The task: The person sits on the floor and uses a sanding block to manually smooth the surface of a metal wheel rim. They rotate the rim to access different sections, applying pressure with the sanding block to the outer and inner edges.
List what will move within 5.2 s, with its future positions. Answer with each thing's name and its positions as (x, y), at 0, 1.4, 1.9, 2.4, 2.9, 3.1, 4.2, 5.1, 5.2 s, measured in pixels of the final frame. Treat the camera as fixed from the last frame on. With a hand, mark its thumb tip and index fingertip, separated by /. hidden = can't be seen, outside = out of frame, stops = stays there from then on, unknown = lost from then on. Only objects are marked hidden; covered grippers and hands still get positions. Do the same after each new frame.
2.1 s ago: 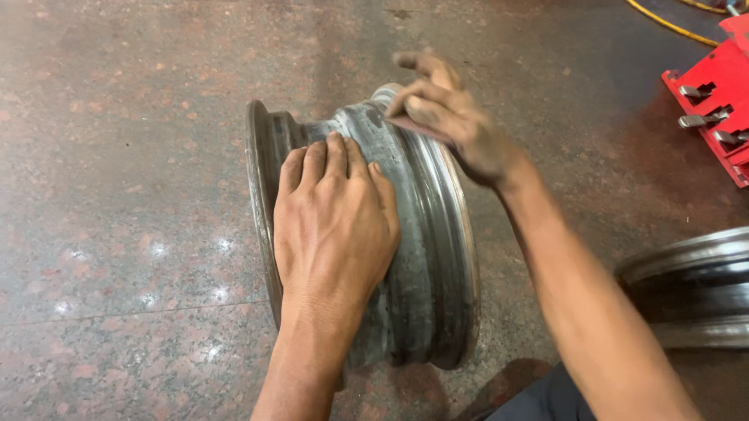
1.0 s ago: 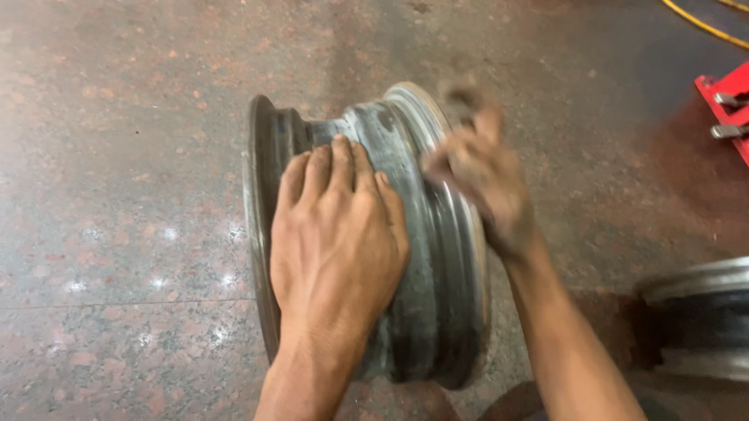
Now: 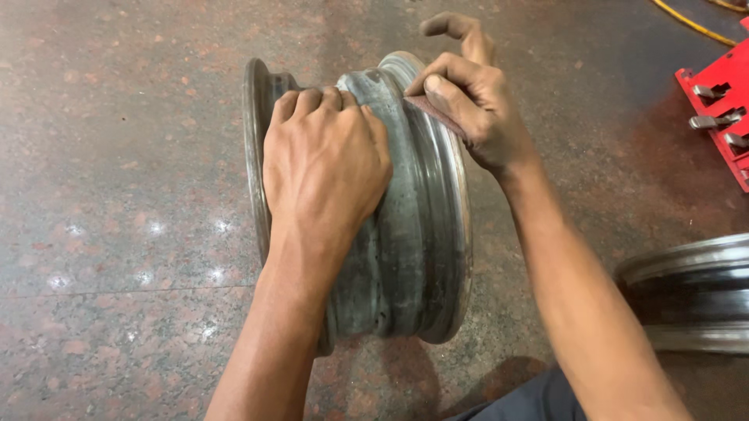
dull grey metal wheel rim: (360, 201) (357, 193) (352, 193) (354, 191) (354, 174) (359, 184) (381, 224) (378, 229) (369, 222)
maroon sanding pad: (431, 112) (502, 259) (468, 193) (468, 195) (494, 277) (493, 260) (502, 192) (512, 105) (509, 152)
left hand: (365, 106)/(343, 121) (354, 68)/(332, 97) (351, 69)/(329, 105) (356, 82)/(335, 118) (357, 60)/(339, 89) (346, 156)/(343, 122) (395, 116)/(358, 96) (383, 124)/(356, 102) (380, 120)/(352, 100)
right hand: (426, 93)/(420, 103) (493, 243)/(494, 223) (449, 178)/(463, 176) (452, 163)/(457, 170) (475, 265)/(474, 269) (483, 249)/(483, 245) (480, 172)/(479, 173) (496, 88)/(496, 75) (474, 155)/(482, 131)

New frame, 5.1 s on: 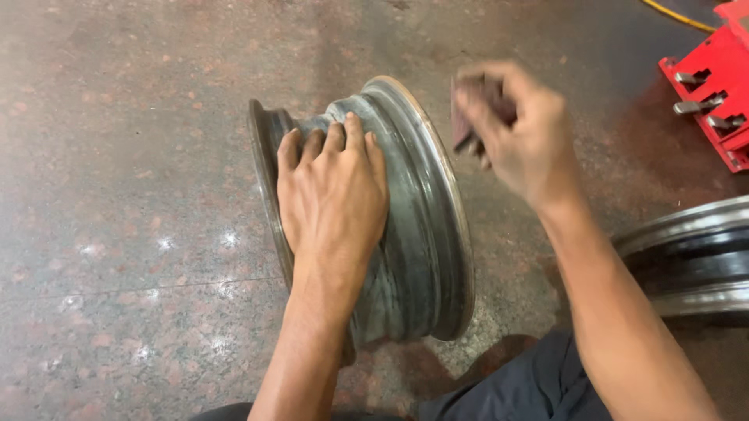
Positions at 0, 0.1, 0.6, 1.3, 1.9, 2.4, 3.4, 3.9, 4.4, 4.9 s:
dull grey metal wheel rim: (366, 218) (360, 212) (363, 209) (361, 214) (361, 213) (359, 213) (361, 219) (358, 207) stops
maroon sanding pad: (477, 110) (474, 149) (437, 182) (441, 200) (413, 129) (426, 167) (404, 113) (434, 184) (422, 155) (415, 133)
left hand: (368, 128)/(345, 110) (365, 125)/(343, 109) (366, 125)/(346, 107) (364, 133)/(345, 112) (369, 140)/(346, 116) (368, 147)/(345, 122) (369, 160)/(345, 134) (365, 141)/(344, 119) (363, 131)/(339, 108) (364, 137)/(340, 115)
right hand: (463, 96)/(464, 84) (445, 152)/(450, 132) (436, 195)/(429, 174) (438, 219)/(437, 192) (421, 146)/(414, 125) (433, 178)/(430, 159) (410, 125)/(407, 113) (440, 200)/(441, 178) (433, 171)/(435, 147) (423, 151)/(420, 132)

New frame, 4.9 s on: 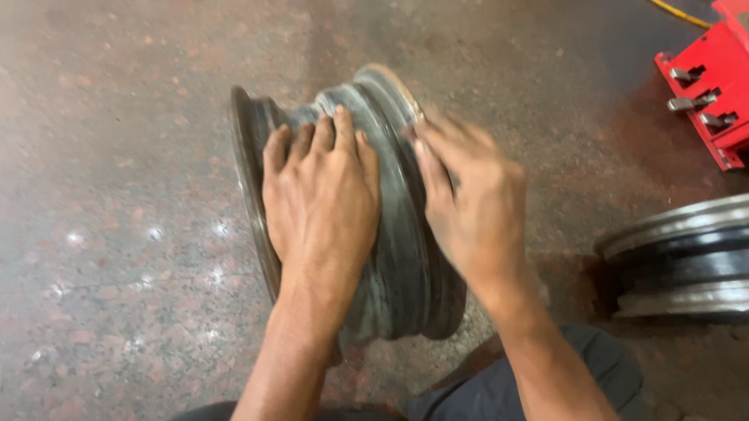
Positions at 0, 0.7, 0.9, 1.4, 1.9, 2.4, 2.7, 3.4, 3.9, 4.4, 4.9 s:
maroon sanding pad: (412, 130) (389, 100) (414, 154) (483, 246) (466, 208) (399, 95) (436, 158) (398, 81) (395, 76) (381, 64) (389, 65)
left hand: (358, 134)/(333, 110) (360, 146)/(337, 117) (360, 151)/(335, 121) (356, 133)/(334, 108) (355, 123)/(332, 105) (352, 125)/(329, 105) (350, 127)/(327, 104) (348, 116)/(331, 103) (347, 116)/(330, 103) (349, 136)/(330, 114) (346, 120)/(330, 104)
right hand: (421, 149)/(417, 129) (395, 108)/(389, 92) (423, 166)/(422, 143) (499, 247)/(488, 229) (441, 198)/(465, 186) (392, 89)/(401, 81) (421, 149)/(441, 147) (386, 82)/(395, 73) (395, 87)/(402, 76) (384, 82)/(391, 75) (392, 76)/(396, 67)

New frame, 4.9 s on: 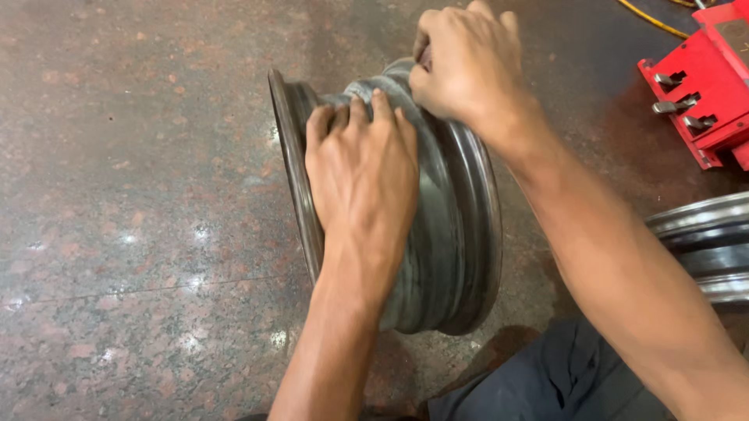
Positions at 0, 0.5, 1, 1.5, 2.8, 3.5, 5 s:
maroon sanding pad: (425, 57) (456, 94) (464, 107) (446, 55) (473, 160) (486, 173) (444, 84)
left hand: (397, 107)/(374, 93) (389, 97)/(372, 102) (391, 99)/(373, 99) (401, 112)/(379, 92) (403, 120)/(381, 99) (407, 122)/(384, 99) (413, 143)/(386, 115)
right hand: (428, 68)/(432, 59) (438, 100)/(456, 90) (441, 111)/(467, 98) (427, 69)/(438, 58) (477, 179)/(469, 166) (484, 198)/(479, 177) (447, 99)/(444, 88)

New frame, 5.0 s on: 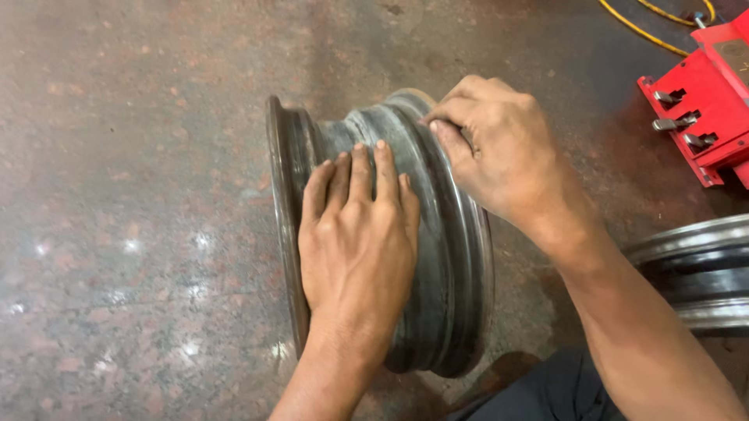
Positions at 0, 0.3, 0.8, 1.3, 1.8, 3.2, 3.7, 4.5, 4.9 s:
dull grey metal wheel rim: (383, 236) (382, 231) (383, 237) (372, 232) (371, 224) (368, 219) (370, 226) (373, 237) (378, 244)
maroon sanding pad: (435, 122) (460, 115) (450, 128) (461, 215) (464, 179) (467, 191) (473, 239) (488, 229) (541, 117)
left hand: (403, 183)/(376, 152) (402, 184)/(378, 150) (404, 177)/(379, 148) (389, 157)/(366, 135) (390, 145)/(367, 124) (384, 125)/(366, 129) (389, 131)/(369, 118) (394, 154)/(373, 134) (400, 159)/(379, 137)
right hand: (438, 136)/(435, 125) (441, 115)/(441, 101) (445, 139)/(448, 129) (468, 229)/(462, 203) (484, 214)/(483, 194) (484, 233)/(478, 224) (484, 259)/(478, 245) (482, 224)/(478, 205) (548, 105)/(534, 99)

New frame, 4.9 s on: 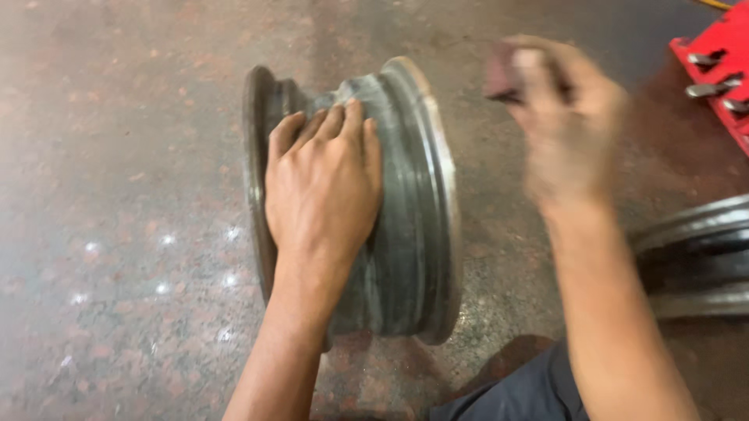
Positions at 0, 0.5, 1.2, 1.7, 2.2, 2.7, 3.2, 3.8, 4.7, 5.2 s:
dull grey metal wheel rim: (353, 203) (358, 207) (358, 203) (366, 201) (358, 208) (350, 201) (357, 205) (357, 209) (371, 206) (376, 210)
maroon sanding pad: (515, 72) (510, 211) (468, 167) (426, 77) (397, 58) (393, 67) (402, 70) (396, 60) (416, 53) (419, 52)
left hand: (369, 118)/(353, 99) (321, 178)/(313, 139) (332, 203)/(317, 155) (383, 131)/(351, 91) (402, 163)/(356, 105) (375, 187)/(345, 117) (390, 225)/(360, 143) (389, 223)/(355, 143) (386, 219)/(355, 157) (386, 225)/(363, 159)
right hand: (519, 59)/(508, 54) (492, 210)/(508, 178) (442, 159)/(461, 154) (415, 79)/(429, 72) (393, 63)/(400, 51) (390, 77)/(396, 60) (399, 80)/(405, 65) (389, 79)/(388, 63) (401, 68)/(408, 50) (398, 68)/(414, 48)

